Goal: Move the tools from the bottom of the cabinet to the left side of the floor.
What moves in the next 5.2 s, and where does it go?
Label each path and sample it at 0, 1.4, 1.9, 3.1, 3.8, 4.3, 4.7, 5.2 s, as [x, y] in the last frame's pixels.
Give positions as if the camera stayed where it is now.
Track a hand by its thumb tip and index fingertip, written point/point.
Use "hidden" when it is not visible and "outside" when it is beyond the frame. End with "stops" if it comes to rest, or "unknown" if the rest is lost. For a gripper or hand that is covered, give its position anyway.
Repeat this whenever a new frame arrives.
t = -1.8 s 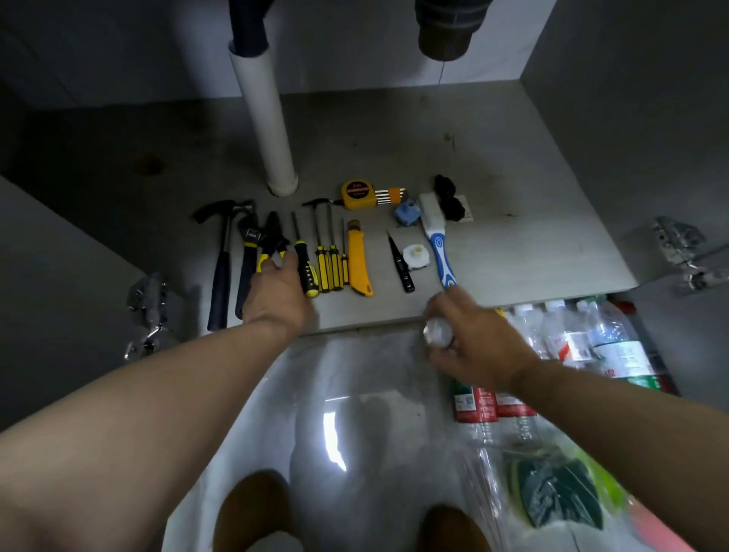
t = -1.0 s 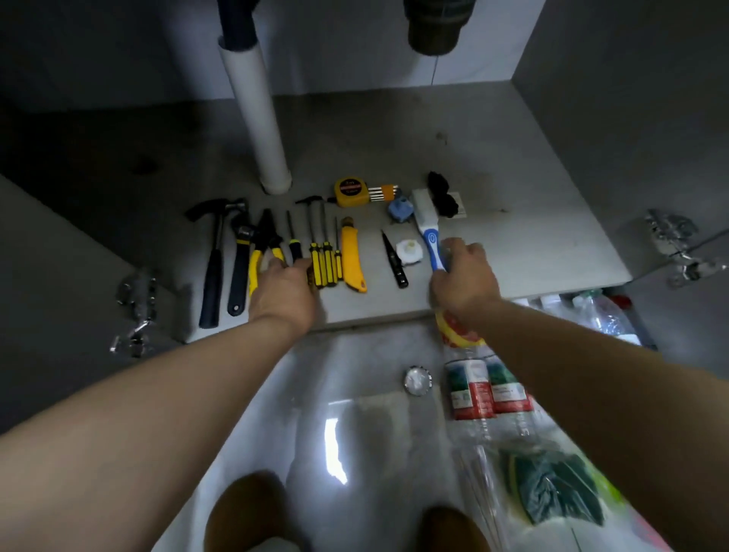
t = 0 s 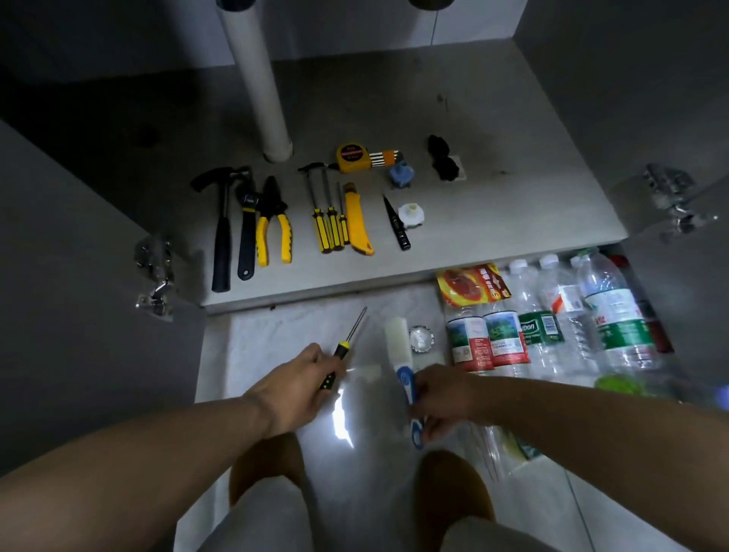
blue and white brush: [404, 376] [384, 324] stops
yellow striped screwdriver: [318, 215] [311, 218] [341, 329] [336, 350] stops
white tape roll: [411, 214] [421, 224] [427, 317] [414, 306] stops
yellow-handled pliers: [272, 214] [272, 214] [272, 214] [271, 210] [281, 231] [326, 356] [302, 354] [323, 342]
black tester pen: [396, 223] [396, 223] [396, 223] [396, 223] [399, 269] [378, 337] stops
left hand: [333, 388]/[348, 368] [321, 240]/[319, 224] [312, 386]/[337, 354] [303, 252]/[293, 228] [301, 265]/[258, 240] [321, 386]/[309, 359] [324, 362]/[294, 362] [314, 359]/[312, 346]
right hand: [414, 412]/[410, 409] [410, 230]/[419, 213] [423, 324]/[418, 314] [413, 249]/[416, 250] [404, 291]/[414, 290] [384, 357]/[395, 345] [386, 353]/[387, 357] [371, 298]/[367, 306]

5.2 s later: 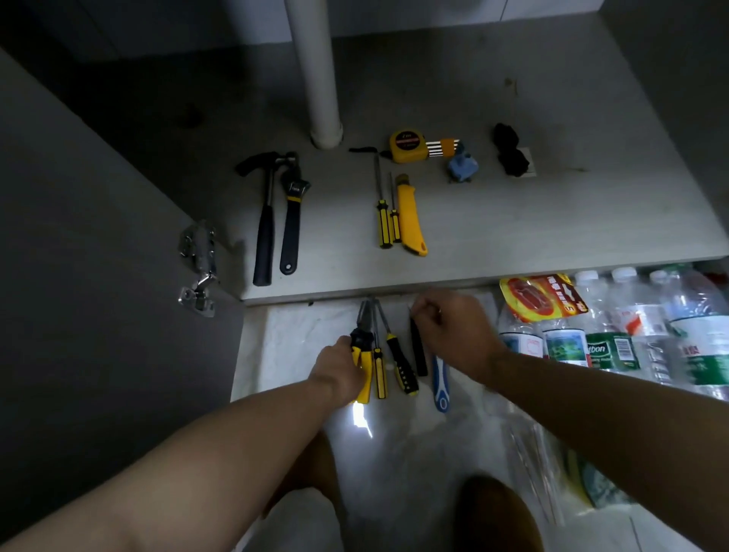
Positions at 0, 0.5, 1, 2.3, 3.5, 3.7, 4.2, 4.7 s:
adjustable wrench: [293, 221] [293, 208] [308, 218] [346, 426] [326, 375] stops
yellow utility knife: [410, 216] [411, 211] [422, 231] [481, 382] [479, 411] stops
claw hammer: [265, 216] [265, 216] [265, 216] [265, 216] [265, 216] [265, 216] [278, 222] [297, 321]
yellow striped screwdriver: [382, 206] [382, 206] [382, 206] [382, 206] [382, 206] [382, 206] [382, 190] [407, 338]
small yellow screwdriver: [394, 212] [394, 212] [394, 212] [394, 212] [394, 212] [394, 212] [389, 188] [396, 214]
left hand: [354, 363]/[351, 348] [313, 253]/[308, 223] [310, 257]/[300, 250] [341, 458]/[339, 454] [329, 316]/[337, 316] [308, 260]/[301, 215] [289, 263]/[277, 258] [302, 360]/[299, 368]
right hand: [423, 305]/[419, 314] [397, 226]/[420, 212] [412, 268]/[436, 260] [459, 436]/[461, 390] [434, 346]/[428, 343] [413, 295]/[410, 290] [377, 224]/[388, 213] [426, 373]/[450, 378]

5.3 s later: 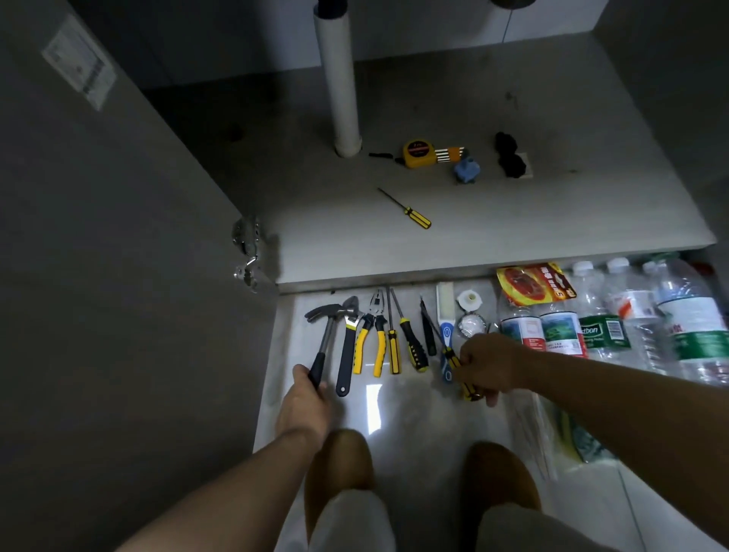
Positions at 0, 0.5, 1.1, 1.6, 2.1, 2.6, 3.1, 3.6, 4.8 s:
black and yellow screwdriver: [409, 333] [409, 333] [409, 333] [393, 330] [391, 338] [391, 335] [395, 330] hidden [401, 340]
yellow striped screwdriver: [392, 336] [392, 336] [392, 336] [385, 339] [378, 342] [380, 332] [389, 324] hidden [386, 348]
yellow-handled pliers: [371, 328] [371, 328] [371, 328] [367, 322] [360, 323] [351, 322] [355, 328] stops
adjustable wrench: [347, 346] [347, 346] [347, 346] [349, 332] [340, 334] [333, 335] [337, 342] stops
claw hammer: [322, 349] [384, 343] [445, 365] [411, 364] [415, 361] [421, 353] stops
yellow striped screwdriver: [449, 353] [442, 351] [436, 353] hidden hidden hidden [436, 363] [452, 373] [451, 352]
small yellow screwdriver: [408, 211] [408, 211] [408, 211] [408, 211] [408, 211] [408, 211] [408, 211] [408, 211] [346, 351]
blue tape roll: [466, 170] [466, 170] [466, 170] [466, 170] [466, 170] [466, 170] [466, 170] [466, 170] [454, 324]
left hand: [321, 380]/[315, 383] [378, 374]/[372, 370] [420, 369]/[429, 352] [388, 371]/[397, 337] [372, 371]/[388, 335] [385, 375]/[393, 332] [400, 381]/[415, 334] [424, 350]/[437, 330] [354, 355]/[359, 337]
right hand: [455, 371]/[475, 386] [449, 361]/[461, 367] [439, 357]/[442, 367] [403, 357]/[411, 362] [408, 352]/[416, 355] [423, 351]/[427, 344] [456, 383]/[420, 330] [451, 355]/[439, 327] [446, 337]/[442, 312]

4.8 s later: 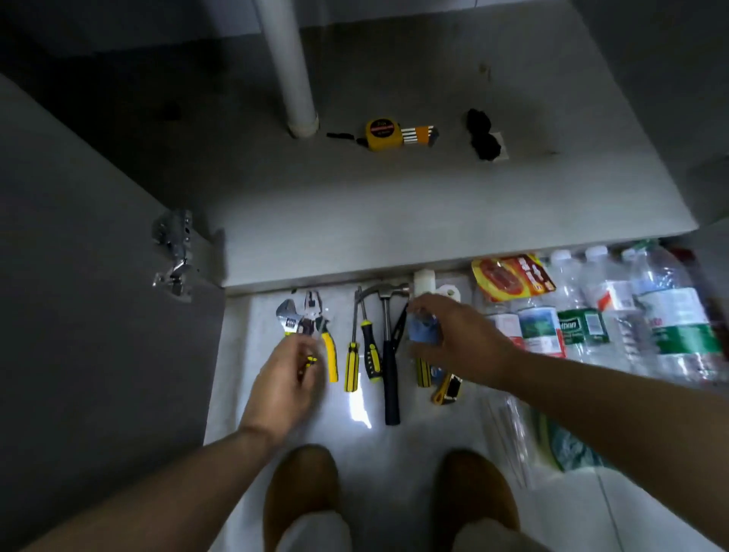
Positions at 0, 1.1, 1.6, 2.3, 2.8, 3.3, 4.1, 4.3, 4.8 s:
small yellow screwdriver: [305, 361] [279, 365] stops
blue tape roll: [424, 328] [409, 379] stops
yellow tape measure: [383, 133] [383, 133] [389, 133] [357, 277] [317, 378] [346, 406] stops
small black bundle: [482, 134] [482, 134] [483, 133] [440, 280] [336, 307] [335, 315] stops
hex key set in orange holder: [419, 135] [419, 135] [419, 135] [419, 135] [419, 135] [419, 135] [411, 137] [414, 151] [462, 310]
left hand: [315, 365]/[320, 345] [348, 283]/[365, 279] [398, 161]/[402, 105] [369, 294]/[365, 257] [332, 395]/[318, 360] [348, 411]/[353, 371] [360, 245]/[350, 207] [359, 245]/[350, 207] [361, 279]/[357, 228]
right hand: [415, 343]/[411, 314] [474, 284]/[463, 278] [477, 180]/[482, 137] [445, 308]/[436, 302] [349, 354]/[329, 316] [427, 354]/[414, 356] [412, 172]/[407, 129] [417, 155]/[416, 135] [453, 322]/[459, 327]

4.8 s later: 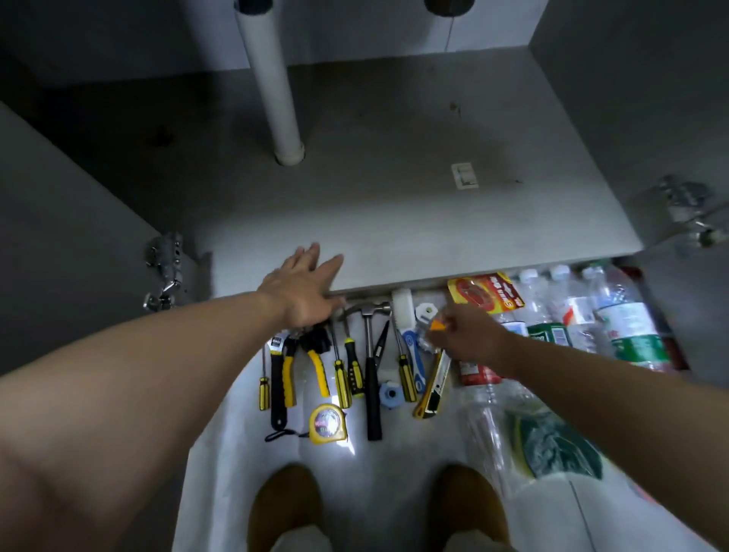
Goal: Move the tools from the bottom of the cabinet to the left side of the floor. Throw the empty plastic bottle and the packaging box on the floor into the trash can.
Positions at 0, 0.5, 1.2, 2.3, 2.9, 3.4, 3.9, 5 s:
hex key set in orange holder: [439, 326] [409, 358] [397, 362] stops
red-label plastic bottle: [478, 366] [478, 366] [478, 366] [485, 355] [527, 368] outside hidden hidden
green-capped plastic bottle: [627, 327] [627, 327] [627, 327] [622, 313] [631, 327] outside hidden outside
left hand: [344, 297]/[340, 249] [326, 315]/[340, 261] [383, 341]/[378, 319] [510, 359]/[450, 334] [548, 364]/[530, 370] outside unknown
right hand: [431, 336]/[436, 341] [420, 365]/[414, 359] [510, 361]/[501, 354] [603, 340]/[652, 305] [624, 333]/[634, 329] outside unknown

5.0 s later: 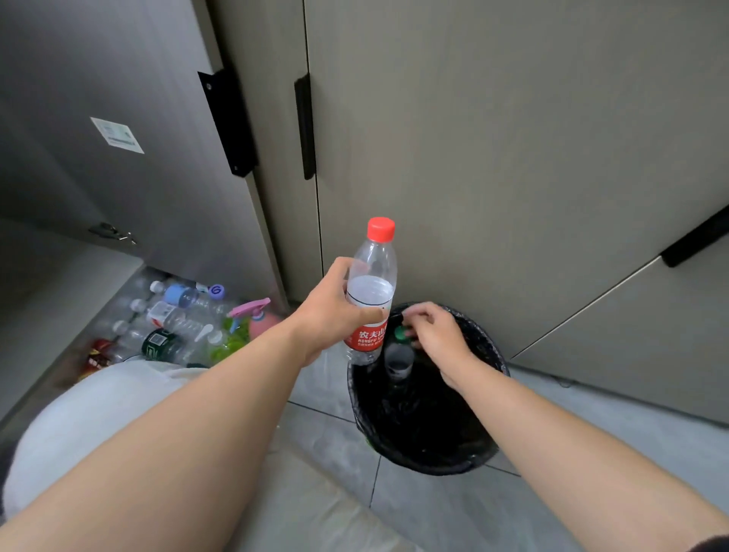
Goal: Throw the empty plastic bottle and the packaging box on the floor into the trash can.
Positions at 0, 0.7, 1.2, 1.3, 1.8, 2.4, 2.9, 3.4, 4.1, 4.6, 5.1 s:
red-label plastic bottle: [370, 296] [441, 378] [407, 397] [414, 400] [426, 397] hidden hidden hidden [430, 405] stops
green-capped plastic bottle: [399, 356] [399, 356] [417, 365] [418, 366] [405, 371] hidden hidden hidden [423, 375] stops
red-label plastic bottle: [117, 351] [117, 351] [117, 351] [117, 351] [117, 351] [117, 351] [126, 369] [105, 361] [234, 280] [328, 307] [339, 321]
white-capped bottle with dark green label: [158, 344] [158, 344] [158, 344] [158, 344] [158, 344] [158, 344] [149, 345] [132, 329] [304, 274] [407, 361] [391, 387]
left hand: [386, 315]/[371, 277] [379, 325]/[372, 310] [363, 320]/[358, 312] [363, 318]/[360, 311] [330, 291]/[326, 287] [76, 390]/[86, 394] [142, 359]/[124, 373] [118, 349]/[126, 355] [269, 270]/[256, 261] [354, 296]/[330, 278] [361, 338]/[350, 291]
right hand: [407, 317]/[402, 318] [437, 336]/[449, 338] [435, 372]/[437, 365] [437, 376]/[439, 367] [424, 342]/[426, 341] [166, 315]/[162, 318] [140, 367]/[154, 325] [114, 338]/[139, 325] [268, 239]/[284, 234] [408, 355]/[421, 335] [416, 331]/[409, 332]

